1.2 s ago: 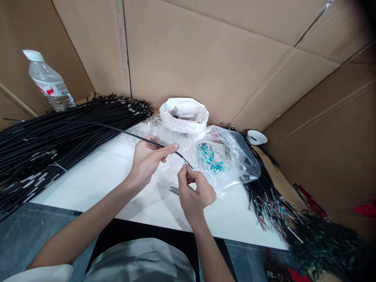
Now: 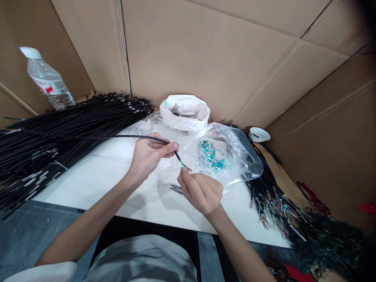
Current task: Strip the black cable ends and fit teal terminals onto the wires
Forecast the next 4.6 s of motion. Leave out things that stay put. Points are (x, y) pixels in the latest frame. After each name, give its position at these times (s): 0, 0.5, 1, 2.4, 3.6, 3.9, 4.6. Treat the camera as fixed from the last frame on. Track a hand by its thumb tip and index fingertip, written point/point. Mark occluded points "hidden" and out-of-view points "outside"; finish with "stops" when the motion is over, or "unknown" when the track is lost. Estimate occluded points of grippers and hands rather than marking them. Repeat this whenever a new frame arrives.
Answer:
black cable with stripped ends: (109, 137) (112, 131) (103, 131) (103, 132) (86, 154) (84, 147) (92, 165)
left hand: (185, 149)/(170, 146) (186, 156)/(172, 151) (177, 146)/(170, 148) (174, 157)/(155, 153) (167, 150)/(157, 153) (165, 146)/(153, 150) (173, 152)/(163, 154)
right hand: (184, 171)/(179, 178) (186, 162)/(189, 167) (187, 156)/(180, 159) (190, 158)/(191, 170) (185, 168)/(182, 175) (186, 161)/(183, 165) (193, 151)/(191, 157)

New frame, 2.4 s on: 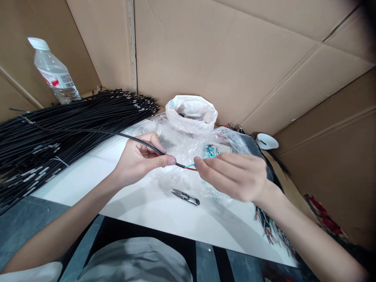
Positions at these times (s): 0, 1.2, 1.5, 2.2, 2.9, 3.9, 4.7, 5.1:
black cable with stripped ends: (106, 132) (87, 155) (85, 148) (93, 169) (98, 148) (107, 143) (116, 145) (113, 147)
left hand: (180, 164)/(161, 157) (174, 155)/(162, 158) (171, 151)/(158, 155) (180, 158)/(169, 160) (180, 160)/(163, 159) (180, 154)/(167, 156) (185, 167)/(169, 165) (173, 153)/(160, 158)
right hand: (198, 166)/(198, 179) (191, 176)/(188, 184) (193, 169)/(190, 172) (201, 158)/(199, 164) (197, 173)/(188, 174) (188, 172)/(185, 176) (189, 172)/(190, 176) (193, 165)/(191, 166)

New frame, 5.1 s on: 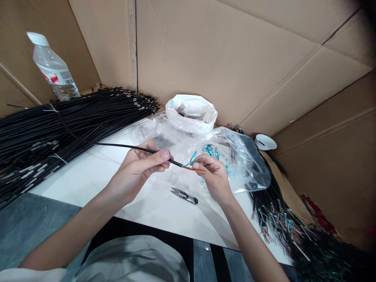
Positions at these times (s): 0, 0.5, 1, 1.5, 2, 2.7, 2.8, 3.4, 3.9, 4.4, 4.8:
black cable with stripped ends: (112, 145) (114, 148) (113, 151) (112, 154) (113, 149) (119, 141) (117, 146) (114, 150) (115, 149) (121, 148) (116, 155)
black thread snips: (185, 197) (185, 197) (185, 197) (185, 197) (185, 197) (185, 197) (185, 197) (185, 197) (189, 194) (198, 192) (194, 183)
left hand: (173, 152)/(159, 157) (176, 157)/(166, 159) (171, 155)/(167, 160) (167, 149)/(168, 153) (175, 148)/(173, 156) (181, 146)/(177, 154) (182, 145)/(178, 156) (178, 143)/(173, 151) (180, 150)/(175, 156) (177, 157)/(176, 158) (177, 161)/(175, 161)
right hand: (192, 164)/(190, 164) (185, 168)/(185, 164) (183, 165)/(184, 165) (184, 156)/(186, 157) (189, 163)/(190, 166) (187, 159)/(190, 161) (185, 160)/(188, 159) (184, 174)/(185, 175) (192, 197)/(191, 197) (201, 192)/(182, 199) (194, 186)/(183, 194)

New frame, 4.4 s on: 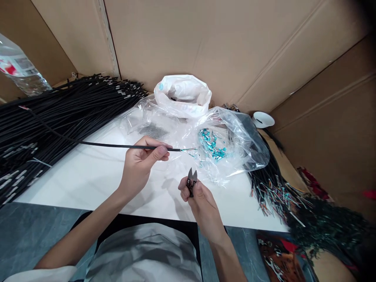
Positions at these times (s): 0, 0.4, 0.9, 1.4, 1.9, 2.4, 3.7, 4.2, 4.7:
black cable with stripped ends: (97, 144) (90, 153) (90, 156) (87, 157) (84, 160) (83, 162) (83, 166) (83, 165) (80, 165)
black thread snips: (192, 183) (186, 173) (190, 174) (189, 174) (189, 174) (190, 175) (191, 175) (191, 176) (183, 176)
left hand: (166, 146)/(166, 148) (167, 151)/(164, 151) (170, 154)/(168, 155) (171, 155)/(167, 156) (171, 157)/(169, 157) (172, 158)/(170, 157) (172, 162)/(172, 160) (172, 160)/(172, 159) (167, 153)/(166, 156)
right hand: (197, 180)/(177, 189) (188, 175)/(178, 184) (192, 174)/(183, 188) (192, 174)/(183, 187) (192, 176)/(183, 190) (194, 177)/(185, 191) (195, 177)/(186, 193) (194, 178)/(188, 194) (185, 178)/(181, 192)

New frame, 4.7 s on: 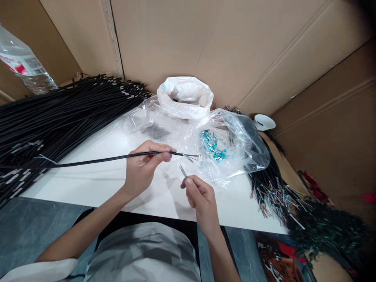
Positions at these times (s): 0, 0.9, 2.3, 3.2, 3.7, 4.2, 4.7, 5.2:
black cable with stripped ends: (88, 161) (89, 167) (73, 161) (84, 152) (81, 150) (78, 152) (87, 151) (77, 154)
black thread snips: (185, 175) (184, 185) stops
left hand: (170, 152)/(169, 154) (170, 155)/(168, 154) (161, 151)/(158, 154) (167, 144)/(165, 148) (167, 144)/(167, 149) (169, 148)/(168, 154) (177, 156)/(171, 166) (178, 186)/(173, 145)
right hand: (187, 177)/(183, 191) (194, 158)/(189, 161) (180, 163)/(179, 165) (180, 158)/(178, 160) (185, 160)/(183, 154) (182, 158)/(182, 164) (174, 159)/(180, 166) (173, 161)/(179, 172)

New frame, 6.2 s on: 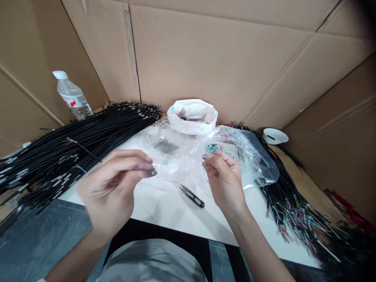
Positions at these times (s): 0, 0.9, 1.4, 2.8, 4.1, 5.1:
black cable with stripped ends: (116, 166) (119, 167) (113, 171) (110, 165) (121, 173) (138, 157)
black thread snips: (193, 197) (193, 197) (193, 197) (193, 197) hidden (223, 179)
right hand: (203, 154)/(210, 166) (206, 147)/(202, 145) (167, 165)/(170, 169) (164, 167)/(166, 168) (175, 170)/(173, 169) (223, 186)/(217, 179)

